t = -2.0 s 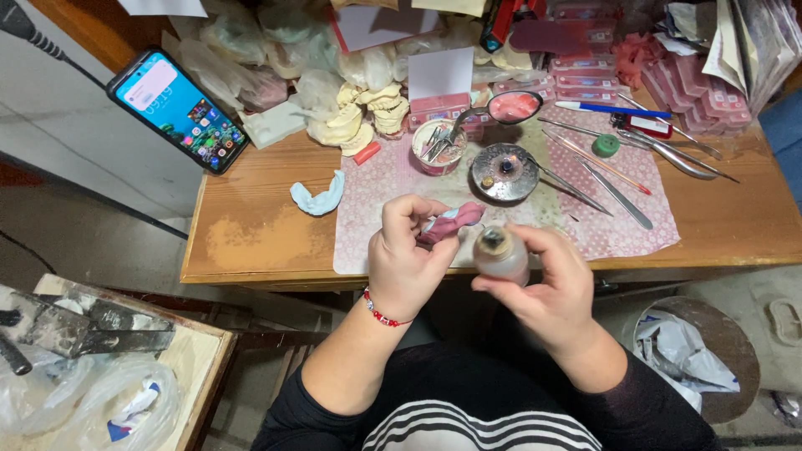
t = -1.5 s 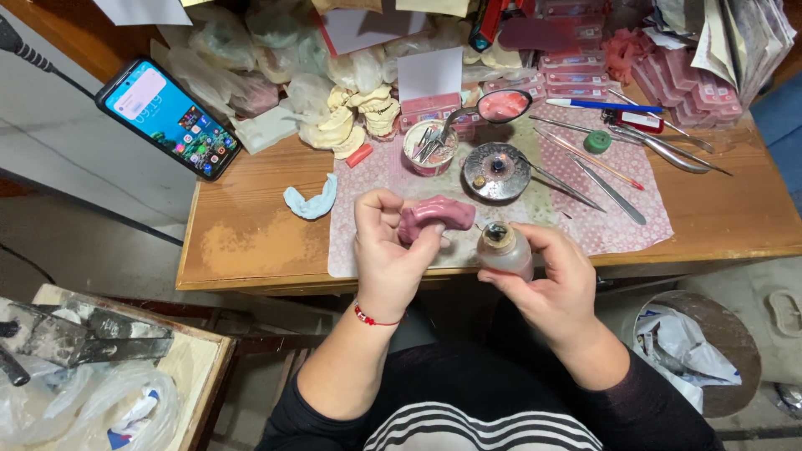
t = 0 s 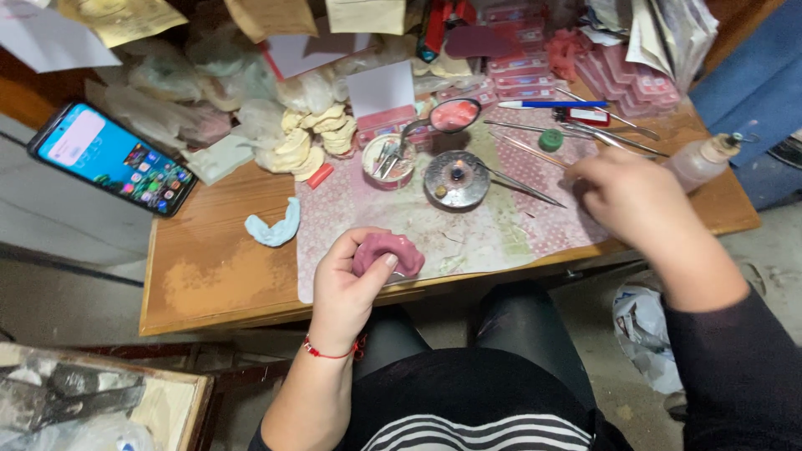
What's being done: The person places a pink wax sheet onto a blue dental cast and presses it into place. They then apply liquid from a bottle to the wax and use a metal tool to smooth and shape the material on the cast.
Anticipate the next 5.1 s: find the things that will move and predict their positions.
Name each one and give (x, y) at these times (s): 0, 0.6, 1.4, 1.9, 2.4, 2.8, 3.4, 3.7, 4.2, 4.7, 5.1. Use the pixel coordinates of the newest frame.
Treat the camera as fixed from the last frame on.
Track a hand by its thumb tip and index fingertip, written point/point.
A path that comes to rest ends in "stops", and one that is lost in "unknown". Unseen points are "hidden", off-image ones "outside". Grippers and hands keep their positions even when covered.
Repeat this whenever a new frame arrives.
blue dental cast with pink wax: (388, 254) (407, 267) (413, 282) (424, 281) (424, 280) (430, 275) (428, 278) (427, 280) (423, 269) (417, 268) (424, 273)
flat-handled metal scalpel: hidden (537, 287) (520, 304) (523, 319) (519, 337) (542, 310) (539, 316) (534, 318) (523, 329) (519, 321) (537, 282)
left hand: (395, 256)/(393, 243) (413, 274)/(410, 251) (423, 287)/(425, 267) (432, 288)/(424, 265) (433, 284)/(420, 265) (438, 283)/(422, 264) (438, 283)/(427, 262) (439, 284)/(424, 263) (426, 274)/(404, 261) (418, 269)/(401, 258) (438, 277)/(412, 256)
right hand: (593, 195)/(569, 177) (477, 290)/(481, 276) (450, 302)/(473, 302) (455, 299)/(473, 305) (458, 309)/(473, 314) (474, 297)/(498, 299) (465, 297)/(487, 300) (462, 294)/(482, 301) (463, 298)/(480, 305) (469, 302)/(485, 305) (509, 256)/(486, 250)

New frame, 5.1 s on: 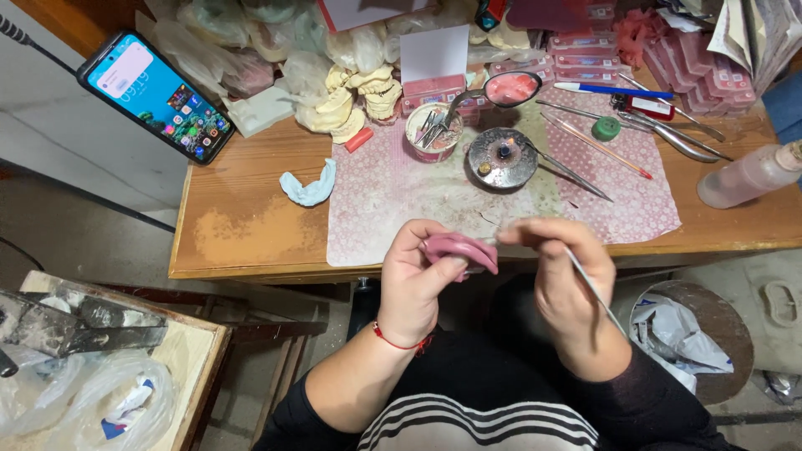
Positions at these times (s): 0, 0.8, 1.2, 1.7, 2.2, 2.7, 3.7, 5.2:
blue dental cast with pink wax: (460, 251) (464, 248) (481, 274) (470, 271) (476, 273) (483, 283) (472, 262) (467, 223)
translucent plastic torch bottle with nozzle: (748, 175) (748, 175) (748, 175) (748, 175) (748, 175) (748, 175) (748, 175) (534, 243)
flat-handled metal scalpel: (580, 273) (568, 288) (547, 269) (544, 270) (568, 304) (537, 272) (653, 282) (571, 288)
left hand: (476, 256)/(450, 232) (467, 253)/(446, 234) (488, 282)/(474, 255) (475, 278)/(475, 257) (479, 281)/(477, 255) (481, 294)/(477, 266) (473, 268)/(486, 244) (475, 221)/(462, 208)
right hand: (555, 243)/(528, 235) (500, 260)/(537, 267) (496, 248)/(517, 243) (486, 274)/(512, 245) (498, 271)/(545, 276) (491, 253)/(523, 251) (588, 230)/(590, 221) (514, 266)/(570, 272)

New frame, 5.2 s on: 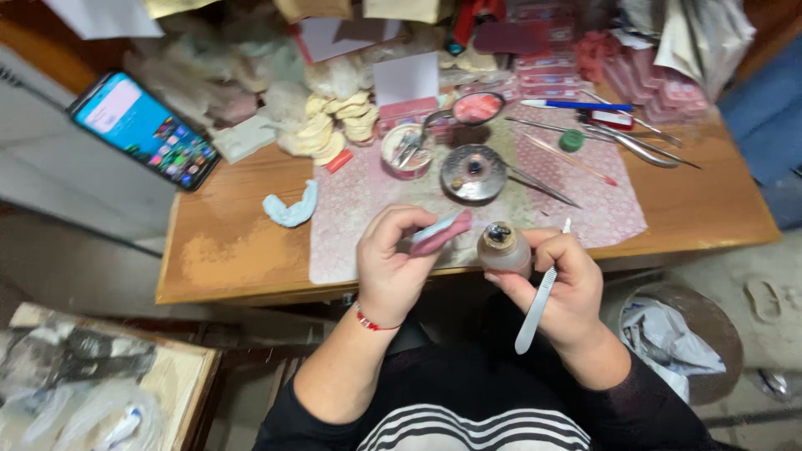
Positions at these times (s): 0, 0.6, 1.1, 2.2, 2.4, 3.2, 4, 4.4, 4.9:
blue dental cast with pink wax: (440, 233) (447, 239) (450, 246) (446, 259) (446, 260) (441, 257) (445, 255) (461, 274) (456, 265)
translucent plastic torch bottle with nozzle: (504, 249) (684, 170) stops
flat-handled metal scalpel: (543, 291) (707, 208) (571, 262) (549, 285) (548, 292) (536, 310) (530, 287) (540, 286) (590, 282)
left hand: (447, 231)/(434, 219) (451, 246)/(444, 221) (461, 247)/(452, 228) (459, 258)/(452, 241) (460, 259)/(450, 244) (455, 255)/(442, 245) (455, 254)/(441, 240) (476, 282)/(471, 261) (473, 270)/(465, 246)
right hand: (489, 273)/(541, 276) (663, 183)/(718, 188) (523, 258)/(521, 240) (482, 275)/(504, 279) (486, 277)/(507, 282) (482, 281)/(498, 287) (476, 260)/(500, 267) (490, 250)/(522, 277) (574, 251)/(515, 224)

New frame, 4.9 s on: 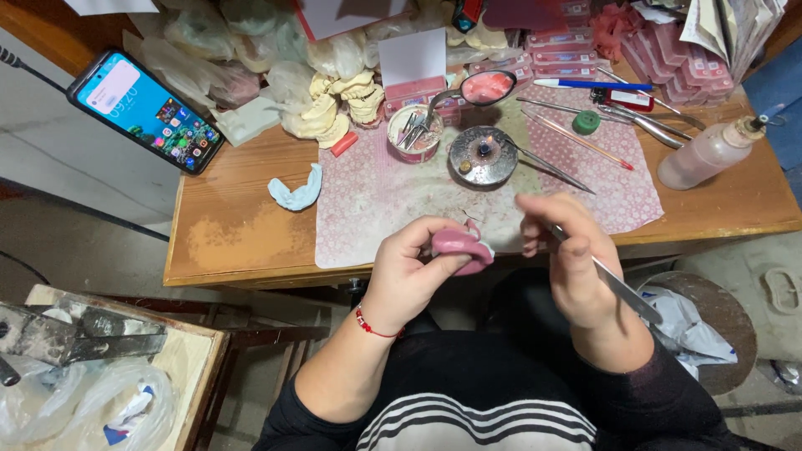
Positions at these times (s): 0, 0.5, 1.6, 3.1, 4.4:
blue dental cast with pink wax: (461, 251) (459, 258) (461, 259) (451, 254) (499, 287)
flat-handled metal scalpel: (601, 269) (566, 290) (553, 295) (562, 276) (751, 350)
left hand: (479, 256)/(471, 231) (470, 261)/(477, 238) (473, 259)/(474, 237) (459, 254)/(458, 231) (503, 284)/(509, 273)
right hand: (585, 237)/(524, 209) (492, 276)/(512, 267) (486, 267)/(507, 277) (503, 273)/(518, 272) (717, 313)/(740, 327)

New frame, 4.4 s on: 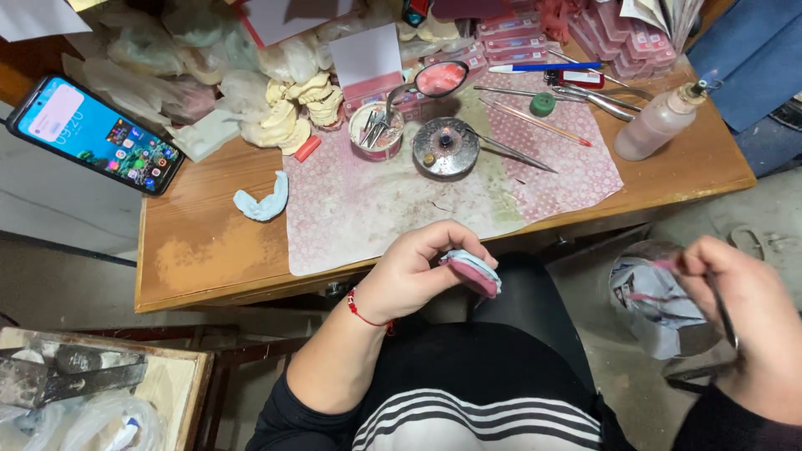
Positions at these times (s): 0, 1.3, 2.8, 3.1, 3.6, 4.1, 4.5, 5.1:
blue dental cast with pink wax: (472, 272) (477, 236) (440, 200) (435, 201) (444, 226) (450, 224) (443, 223) (443, 233)
translucent plastic torch bottle with nozzle: (657, 123) (657, 123) (490, 210) (502, 215) (664, 128) (657, 124) stops
flat-handled metal scalpel: (719, 304) (565, 268) (536, 249) (547, 256) (682, 174) (617, 235) (549, 255) (541, 262)
left hand: (476, 268)/(481, 257) (481, 243)/(448, 196) (449, 212)/(443, 182) (452, 209)/(447, 180) (458, 217)/(450, 210) (458, 224)/(454, 207) (452, 222)/(443, 208) (454, 231)/(448, 215)
right hand: (685, 274)/(707, 284) (494, 246)/(533, 245) (480, 234)/(526, 228) (495, 238)/(538, 236) (643, 143)/(693, 145) (583, 206)/(569, 193) (486, 239)/(494, 223) (475, 241)/(496, 249)

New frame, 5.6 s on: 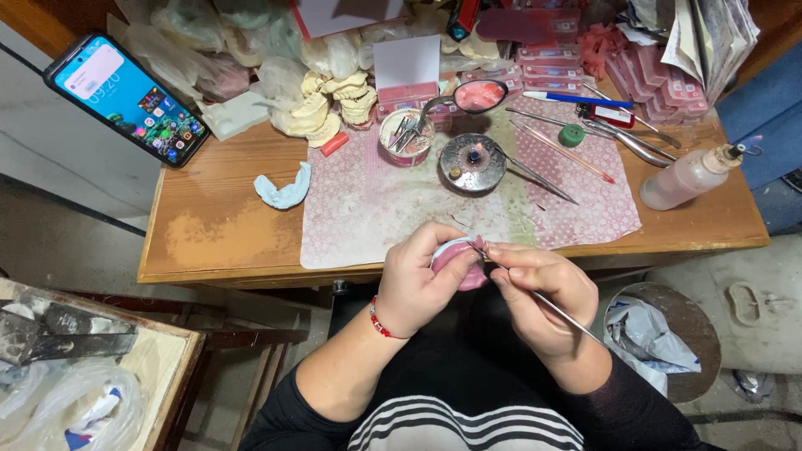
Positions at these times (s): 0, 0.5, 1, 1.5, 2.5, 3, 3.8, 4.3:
blue dental cast with pink wax: (459, 262) (459, 270) (461, 265) (467, 262) (485, 234) stops
translucent plastic torch bottle with nozzle: (687, 178) (687, 178) (687, 178) (687, 178) (636, 199) (544, 255) (547, 253) (550, 253)
flat-handled metal scalpel: (544, 299) (537, 308) (544, 302) (562, 309) (663, 240) (591, 293) stops
left hand: (473, 251)/(465, 237) (463, 253)/(463, 246) (460, 245)/(460, 239) (486, 260)/(477, 242) (485, 270)/(474, 206) (486, 265)/(466, 207) stops
right hand: (486, 271)/(504, 283) (488, 279)/(505, 289) (492, 280)/(511, 287) (519, 253)/(549, 283) (619, 213)/(666, 219) (529, 278)/(585, 282) (532, 267)/(584, 288) (538, 267)/(585, 289)

